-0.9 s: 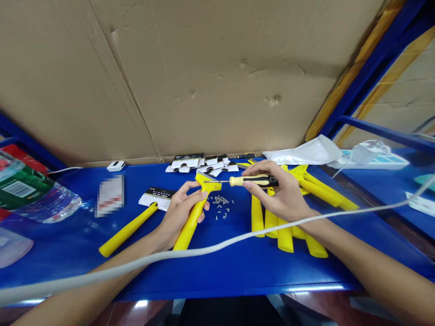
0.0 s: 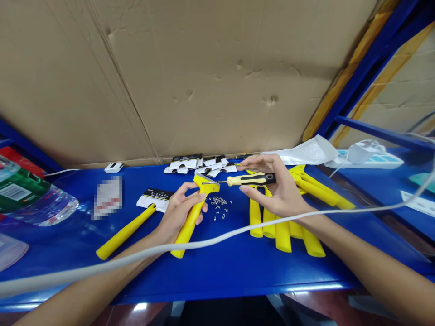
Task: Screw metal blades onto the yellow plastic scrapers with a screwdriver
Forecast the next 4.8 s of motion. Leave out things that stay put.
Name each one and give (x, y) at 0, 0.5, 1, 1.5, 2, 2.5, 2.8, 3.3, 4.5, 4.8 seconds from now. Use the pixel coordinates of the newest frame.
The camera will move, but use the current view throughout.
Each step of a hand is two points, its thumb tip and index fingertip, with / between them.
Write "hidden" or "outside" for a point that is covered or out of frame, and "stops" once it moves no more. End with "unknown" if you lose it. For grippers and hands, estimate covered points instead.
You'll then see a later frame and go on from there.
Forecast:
yellow and black screwdriver: (243, 180) (243, 182) (241, 183) (243, 183) (242, 185) (242, 183) (242, 185) (240, 186) (261, 163) (252, 162)
yellow plastic scraper: (190, 216) (191, 217) (191, 217) (190, 218) (192, 218) (190, 217) (191, 218) (191, 215) (181, 186) (179, 187)
left hand: (209, 193)/(198, 188) (209, 192)/(198, 188) (208, 191)/(198, 187) (209, 192)/(198, 187) (210, 192)/(197, 187) (210, 192)/(196, 187) (208, 192)/(196, 188) (209, 191)/(195, 186) (183, 172)/(178, 164) (183, 172)/(180, 167)
right hand: (243, 186)/(250, 168) (242, 187)/(250, 172) (240, 189)/(248, 173) (241, 189)/(248, 176) (240, 190)/(245, 178) (241, 189)/(243, 176) (238, 189)/(243, 183) (239, 182)/(246, 189) (243, 168)/(254, 176) (238, 168)/(242, 169)

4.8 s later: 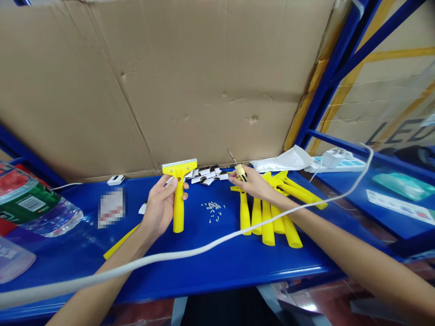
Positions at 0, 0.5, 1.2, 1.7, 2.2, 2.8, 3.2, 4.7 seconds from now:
yellow and black screwdriver: (240, 170) (186, 161) (236, 181) (248, 162) (241, 146) (231, 148) (212, 149) (181, 185)
yellow plastic scraper: (179, 193) (152, 182) (169, 161) (209, 171) (205, 181) (201, 186) (174, 205) (161, 233)
black and white card sleeve: hidden hidden (206, 181) (208, 173) (196, 162) (193, 162) (177, 168) (175, 202)
left hand: (181, 180)/(179, 176) (148, 169)/(140, 170) (165, 148)/(160, 146) (212, 165)/(207, 156) (204, 175)/(204, 164) (190, 175)/(189, 170) (180, 180)/(180, 180) unknown
right hand: (229, 176)/(232, 177) (183, 176)/(188, 167) (223, 189)/(222, 188) (222, 175)/(241, 172) (212, 163)/(233, 159) (202, 164)/(222, 159) (191, 181)/(185, 150) (182, 197)/(184, 192)

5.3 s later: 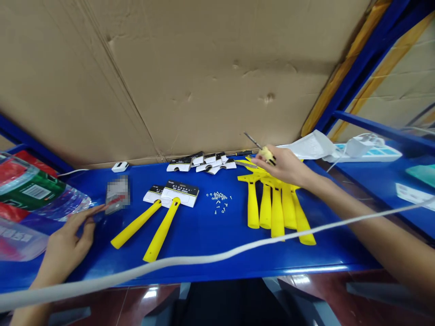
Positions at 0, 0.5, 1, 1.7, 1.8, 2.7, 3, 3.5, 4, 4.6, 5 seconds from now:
yellow and black screwdriver: (265, 153) (263, 170) (265, 153) (273, 100) (275, 97) (202, 141) (208, 156) (237, 154) (244, 114) (222, 130) (220, 136)
yellow plastic scraper: (252, 198) (252, 198) (245, 184) (223, 140) (224, 149) (197, 199) (196, 211) (194, 215) (194, 212) (205, 195) (210, 198)
metal scraper blade: hidden hidden hidden hidden hidden hidden hidden hidden (240, 132) (224, 157) (226, 162)
left hand: (96, 218)/(104, 206) (95, 218)/(104, 208) (94, 218)/(104, 207) (97, 217)/(101, 206) (96, 216)/(101, 206) (185, 210)/(185, 199) (200, 208)/(197, 202) (198, 214)/(194, 204) (198, 213)/(193, 205) (218, 188)/(217, 182) (225, 178)/(222, 173)
right hand: (251, 162)/(259, 163) (253, 181)/(258, 174) unknown

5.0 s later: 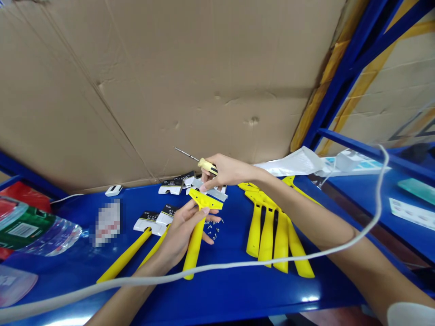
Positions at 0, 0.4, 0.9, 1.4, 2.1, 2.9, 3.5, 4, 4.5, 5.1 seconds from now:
yellow and black screwdriver: (205, 165) (196, 184) (219, 166) (229, 170) (220, 149) (198, 191) stops
yellow plastic scraper: (198, 228) (192, 242) (189, 244) (191, 245) (191, 248) (191, 247) (202, 238) (202, 241) (206, 244) (198, 239)
metal scraper blade: (212, 191) (208, 208) (200, 205) (201, 205) (204, 208) (208, 212) (204, 202) stops
yellow plastic clamp plate: hidden hidden hidden (233, 181) (216, 172) (203, 204) (201, 206) (202, 208) (201, 211) (201, 207)
left hand: (212, 208)/(211, 199) (210, 211)/(211, 209) (204, 206)/(203, 214) (207, 208)/(204, 214) (206, 208)/(207, 216) (206, 209)/(207, 213) (205, 209)/(208, 201) (206, 210)/(209, 208) (207, 215)/(210, 210) (202, 209)/(210, 220)
right hand: (200, 193)/(206, 182) (200, 212)/(204, 196) (217, 185)/(225, 181) (235, 184)/(235, 177) (213, 172)/(217, 165) (196, 208)/(207, 200) (195, 207)/(203, 202) (196, 209)/(203, 197) (197, 212)/(204, 198) (197, 207)/(204, 198)

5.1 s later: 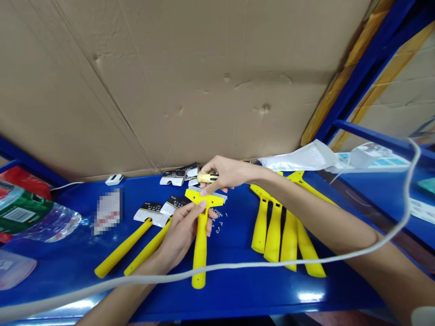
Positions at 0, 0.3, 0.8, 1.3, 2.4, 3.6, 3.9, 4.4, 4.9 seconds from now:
yellow and black screwdriver: (203, 177) (204, 178) (204, 179) (203, 184) (223, 204) (234, 218) (234, 225) (229, 217) (225, 227)
yellow plastic scraper: (201, 231) (197, 231) (199, 231) (198, 234) (188, 219) (200, 239) (198, 237) (189, 222) (190, 223)
metal scraper blade: (209, 193) (209, 193) (211, 195) (212, 197) (191, 185) hidden hidden (191, 187) (193, 189)
yellow plastic clamp plate: (205, 198) (204, 199) (206, 200) (206, 202) (188, 191) (207, 205) (205, 204) (189, 193) (192, 195)
left hand: (206, 200)/(214, 212) (206, 201)/(210, 215) (208, 203)/(213, 218) (208, 204)/(213, 219) (195, 193)/(197, 201) (213, 209)/(215, 220) (209, 207)/(213, 219) (195, 196)/(197, 204) (199, 197)/(200, 206)
right hand: (201, 198)/(208, 189) (201, 198)/(209, 189) (202, 200)/(211, 190) (203, 199)/(210, 192) (222, 216)/(222, 215) (224, 213)/(225, 219) (228, 213)/(221, 218) (224, 220)/(221, 220) (217, 234)/(218, 232)

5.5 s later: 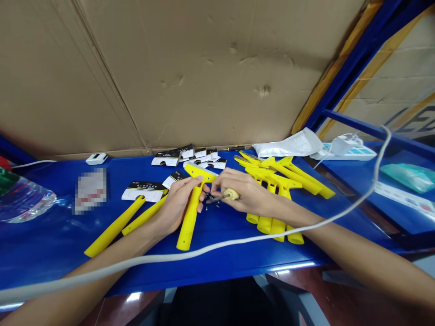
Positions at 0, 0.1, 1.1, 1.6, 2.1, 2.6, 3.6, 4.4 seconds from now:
yellow and black screwdriver: (229, 195) (237, 186) (233, 200) (235, 173) (239, 169) (245, 161) (248, 161) (237, 182)
yellow plastic scraper: (192, 202) (195, 206) (201, 220) (202, 225) (200, 215) (208, 200) (197, 186) (177, 183)
metal scraper blade: hidden hidden hidden (229, 192) (224, 184) (228, 177) hidden (195, 144)
yellow plastic clamp plate: (200, 173) (205, 176) (218, 191) (225, 198) (220, 190) (225, 184) (211, 168) hidden
left hand: (207, 176)/(207, 188) (213, 181)/(213, 193) (226, 193)/(222, 210) (229, 198)/(225, 218) (222, 191)/(220, 209) (216, 200)/(226, 181) (206, 187)/(209, 176) (187, 168)/(179, 156)
right hand: (218, 194)/(222, 200) (221, 183)/(230, 191) (226, 191)/(224, 199) (214, 194)/(236, 185) (218, 189)/(236, 177) (222, 180)/(241, 169) (228, 158)/(219, 156) (231, 201)/(231, 195)

